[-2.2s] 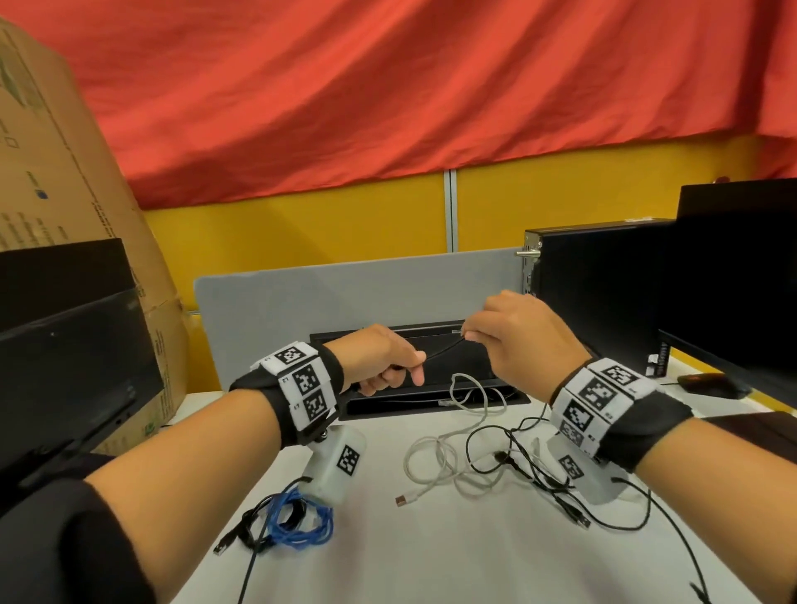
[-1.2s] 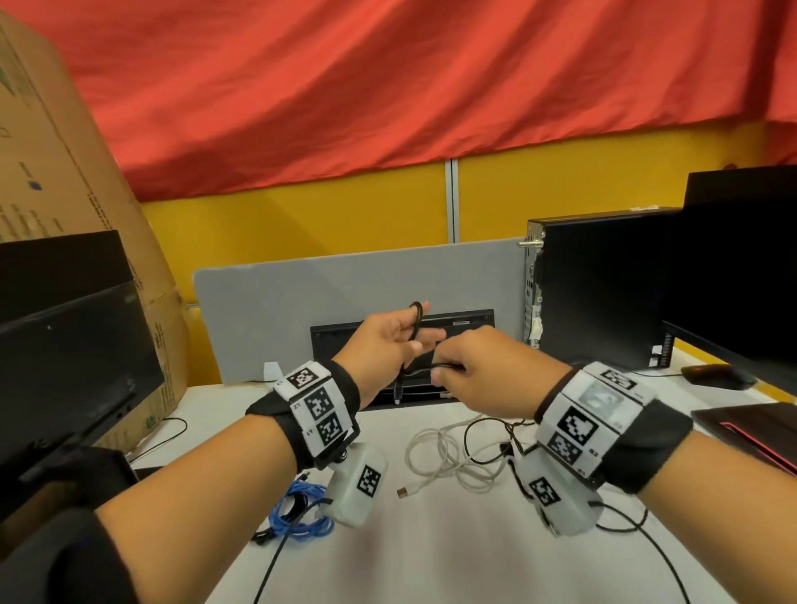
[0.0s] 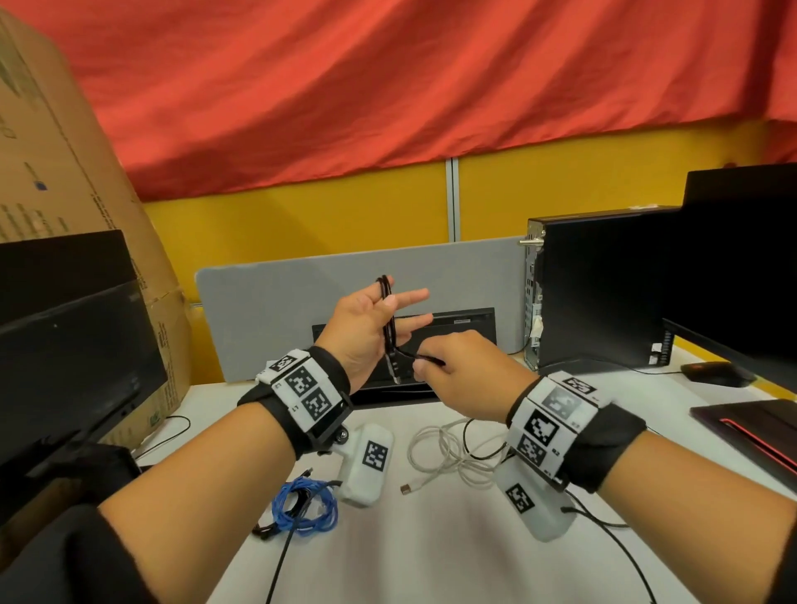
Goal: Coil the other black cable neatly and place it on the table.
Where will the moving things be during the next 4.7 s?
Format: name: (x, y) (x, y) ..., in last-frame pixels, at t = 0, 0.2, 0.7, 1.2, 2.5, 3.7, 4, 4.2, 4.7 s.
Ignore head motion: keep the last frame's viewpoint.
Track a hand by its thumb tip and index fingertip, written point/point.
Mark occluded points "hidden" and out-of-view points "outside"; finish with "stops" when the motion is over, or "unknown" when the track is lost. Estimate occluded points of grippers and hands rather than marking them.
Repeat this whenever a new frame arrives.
black cable with chunky plugs: (390, 326) (398, 332) (416, 336) (424, 324) (445, 336) (435, 369) (434, 380) (423, 388) (435, 394)
left hand: (395, 294)/(400, 277) (407, 315)/(419, 291) (423, 322)/(448, 329) (423, 300)/(449, 298) (425, 350)/(429, 375) (431, 335)/(433, 361) (425, 334)/(429, 357) (422, 340)/(417, 366) (438, 350)/(433, 375)
right hand: (414, 360)/(427, 383) (411, 345)/(427, 360) (429, 313)/(435, 304) (452, 322)/(436, 322) (439, 345)/(413, 359) (450, 353)/(444, 354) (439, 358)/(430, 337) (433, 365)/(429, 364) (447, 312)/(437, 345)

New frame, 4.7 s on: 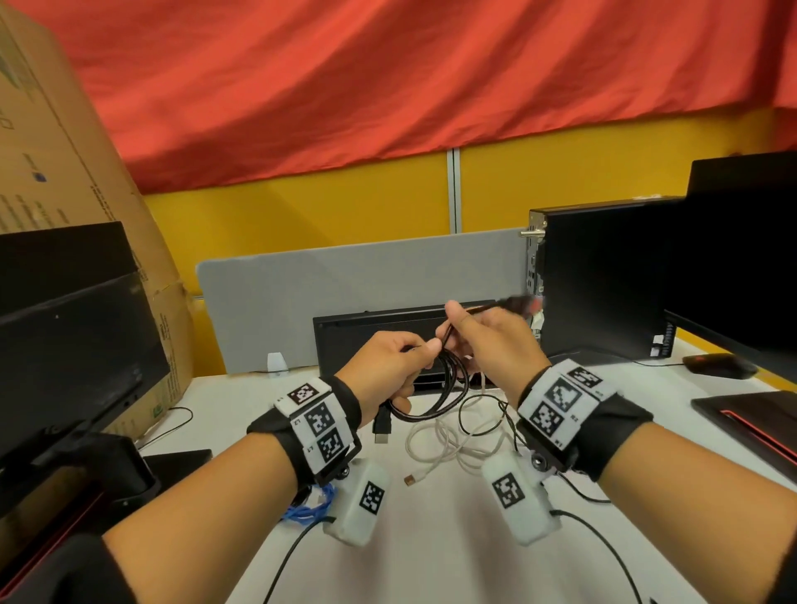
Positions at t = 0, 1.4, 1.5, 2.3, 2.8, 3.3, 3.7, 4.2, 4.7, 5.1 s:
black cable with chunky plugs: (433, 384) (432, 353) (428, 355) (416, 373) (404, 380) (392, 364) (394, 358) (368, 379) (329, 430) (318, 483)
left hand: (437, 341)/(431, 366) (412, 302)/(413, 331) (407, 304)/(408, 331) (408, 320)/(423, 336) (409, 324)/(409, 352) (385, 320)/(378, 345) (380, 318)/(385, 339) (363, 357)/(360, 352) (318, 423)/(318, 404) (309, 468)/(315, 458)
right hand: (445, 302)/(436, 335) (435, 344)/(425, 338) (442, 340)/(423, 338) (424, 359)/(416, 360) (412, 374)/(419, 383) (423, 378)/(408, 359) (430, 360)/(422, 372) (404, 384)/(396, 386) (368, 429)/(377, 413) (351, 489)/(355, 485)

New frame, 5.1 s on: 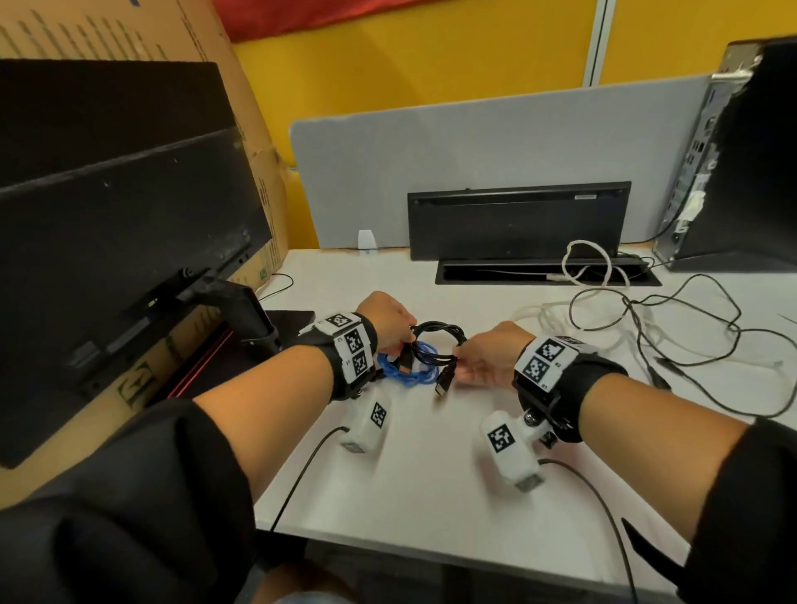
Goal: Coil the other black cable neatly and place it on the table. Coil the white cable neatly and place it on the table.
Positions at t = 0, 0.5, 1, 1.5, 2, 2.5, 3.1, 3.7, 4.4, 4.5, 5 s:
black cable with chunky plugs: (437, 345) (441, 351) (467, 344) (501, 335) stops
white USB cable: (543, 319) (543, 319) (543, 319) (681, 329) (747, 246) (622, 125) (636, 168) hidden (774, 59) (775, 63) outside
left hand: (413, 336)/(418, 328) (423, 318)/(422, 321) (529, 321)/(532, 322) (556, 365)/(544, 354) (574, 242)/(574, 252) (428, 133)/(426, 159) (401, 179)/(402, 203) (686, 117)/(662, 162) (455, 115)/(465, 143) (460, 117)/(470, 145) (584, 156)/(576, 192)
right hand: (455, 360)/(457, 357) (464, 344)/(478, 351) (601, 331)/(594, 336) (603, 369)/(592, 356) (582, 285)/(591, 248) (640, 194)/(632, 225) (732, 127)/(742, 169) (661, 127)/(675, 168) (775, 184)/(787, 221) (776, 178)/(793, 217) (683, 202)/(673, 148)

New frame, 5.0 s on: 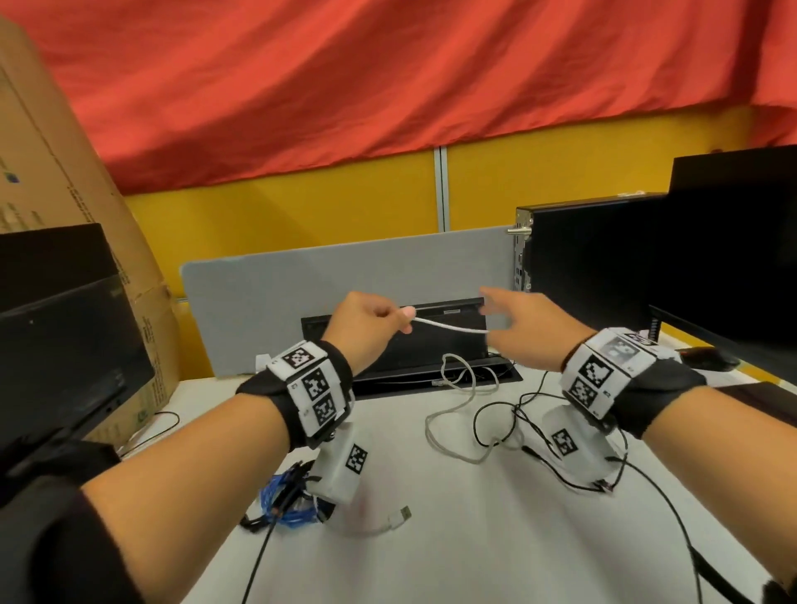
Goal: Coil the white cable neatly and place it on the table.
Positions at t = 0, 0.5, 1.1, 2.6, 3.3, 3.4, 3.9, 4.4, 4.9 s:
white USB cable: (448, 328) (457, 327) (430, 384) (389, 388) (393, 387) (387, 382) (387, 401) (398, 387) (381, 388)
left hand: (411, 304)/(410, 330) (397, 338)/(399, 362) (431, 377)/(432, 398) (396, 375)/(414, 354) (391, 346)/(420, 352) (385, 346)/(406, 337) (394, 391)/(420, 383) (397, 370)/(428, 371) (383, 364)/(385, 335)
right hand: (488, 331)/(476, 291) (520, 306)/(516, 317) (431, 383)/(427, 389) (411, 392)/(419, 419) (420, 406)/(409, 424) (410, 414)/(406, 437) (404, 368)/(412, 392) (428, 379)/(415, 399) (401, 435)/(408, 460)

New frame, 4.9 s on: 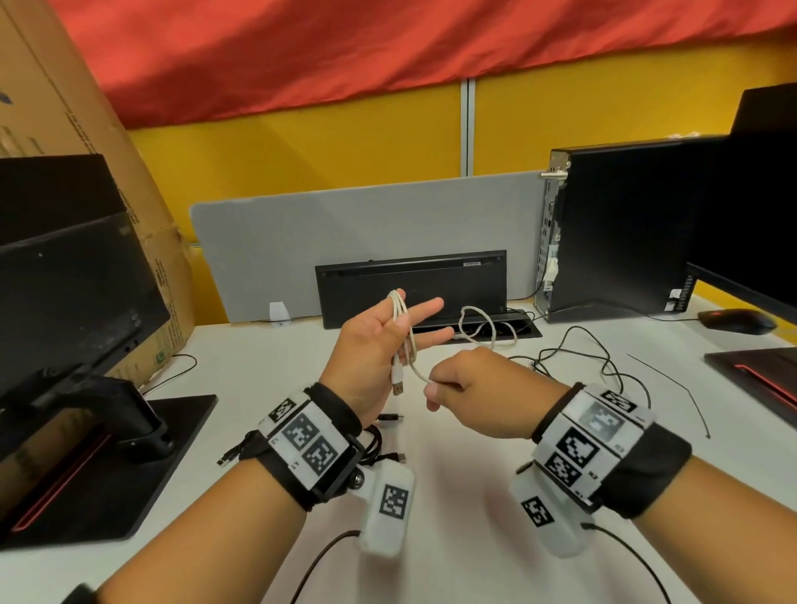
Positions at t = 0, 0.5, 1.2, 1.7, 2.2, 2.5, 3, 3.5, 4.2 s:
white USB cable: (403, 334) (424, 354) (413, 336) (414, 337) (414, 344) (422, 353) (425, 368) (420, 374) (398, 369)
left hand: (408, 308)/(409, 279) (426, 328)/(453, 370) (403, 306)/(427, 301) (396, 311)/(422, 301) (395, 317)/(430, 305) (400, 334)/(416, 343) (402, 342)/(401, 362) (387, 348)/(388, 366) (379, 345)/(380, 346)
right hand: (423, 382)/(430, 407) (440, 304)/(444, 321) (449, 361)/(423, 380) (429, 370)/(424, 373) (437, 348)/(424, 368) (440, 371)/(423, 364) (413, 385)/(422, 369) (454, 333)/(425, 335) (447, 346)/(436, 362)

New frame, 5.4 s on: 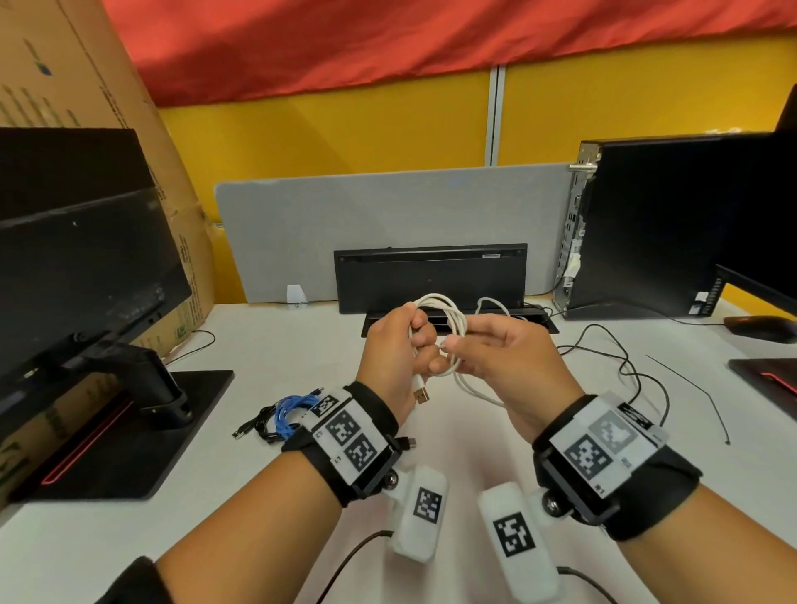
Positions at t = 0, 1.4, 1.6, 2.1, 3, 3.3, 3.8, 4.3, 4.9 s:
white USB cable: (437, 334) (407, 340) (402, 335) (433, 346) (442, 377) (438, 372) (452, 367) stops
left hand: (414, 311)/(422, 329) (386, 327)/(394, 332) (375, 308)/(400, 308) (440, 323)/(451, 355) (428, 309)/(438, 349) (428, 310)/(442, 340) (438, 326)/(444, 341) (440, 307)/(455, 337) (430, 311)/(442, 340)
right hand: (446, 340)/(442, 324) (501, 294)/(483, 335) (489, 307)/(479, 370) (438, 338)/(470, 381) (453, 354)/(418, 329) (460, 350)/(431, 316) (454, 344)/(449, 347) (466, 305)/(443, 317) (478, 330)/(464, 321)

